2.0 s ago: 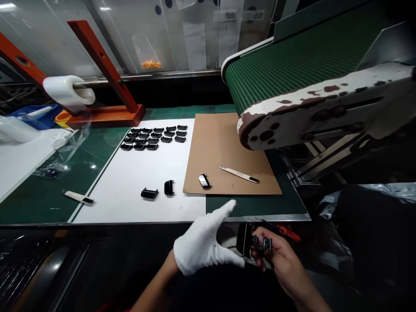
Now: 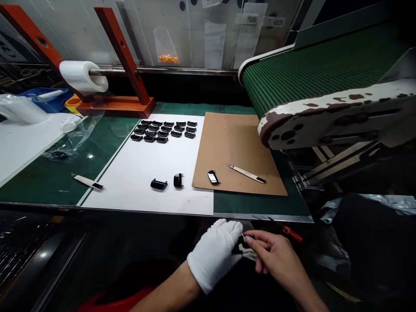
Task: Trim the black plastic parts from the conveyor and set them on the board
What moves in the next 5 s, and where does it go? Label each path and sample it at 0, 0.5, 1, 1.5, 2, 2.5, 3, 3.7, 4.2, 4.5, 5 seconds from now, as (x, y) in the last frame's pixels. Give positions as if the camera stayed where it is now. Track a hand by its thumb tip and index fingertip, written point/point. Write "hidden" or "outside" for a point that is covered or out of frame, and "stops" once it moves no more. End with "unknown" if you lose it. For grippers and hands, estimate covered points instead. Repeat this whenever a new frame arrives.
glossy black plastic part: (238, 244) (239, 237) (222, 243) (204, 237) (203, 227) (232, 235) (234, 238) (247, 252) (250, 253) stops
white-handled trimming knife: (247, 173) (247, 173) (247, 173) (241, 172) (248, 194) (274, 236) (266, 225) (262, 233) hidden hidden hidden
left hand: (244, 252)/(243, 229) (239, 243)/(242, 216) (231, 254)/(228, 221) (219, 249)/(210, 216) (221, 243)/(203, 198) (252, 255)/(237, 196) (252, 266)/(230, 198) (269, 287)/(242, 206) (273, 289)/(247, 208) (271, 284)/(246, 209) (275, 283)/(250, 214)

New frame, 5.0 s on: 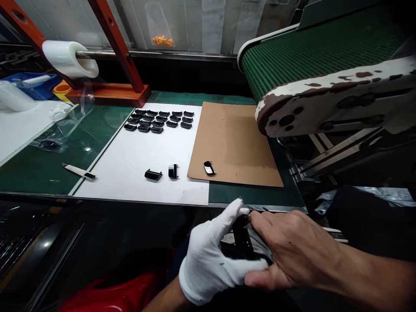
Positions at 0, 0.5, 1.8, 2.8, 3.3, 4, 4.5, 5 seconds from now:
glossy black plastic part: (242, 238) (243, 236) (230, 224) (168, 191) stops
white-handled trimming knife: hidden hidden (284, 243) (251, 268) (262, 252) (284, 221) hidden hidden
glossy black plastic part: (209, 167) (209, 167) (209, 167) (209, 167) (209, 168) (230, 196) (251, 225) (251, 224)
left hand: (264, 269)/(241, 201) (263, 266)/(239, 200) (247, 243)/(223, 191) (175, 193)/(163, 176) (217, 183)/(208, 155) (244, 216)/(227, 167) (269, 262)/(250, 190) (268, 258)/(248, 191)
right hand: (247, 284)/(257, 238) (248, 279)/(256, 240) (251, 260)/(258, 243) (246, 235)/(237, 239) unknown

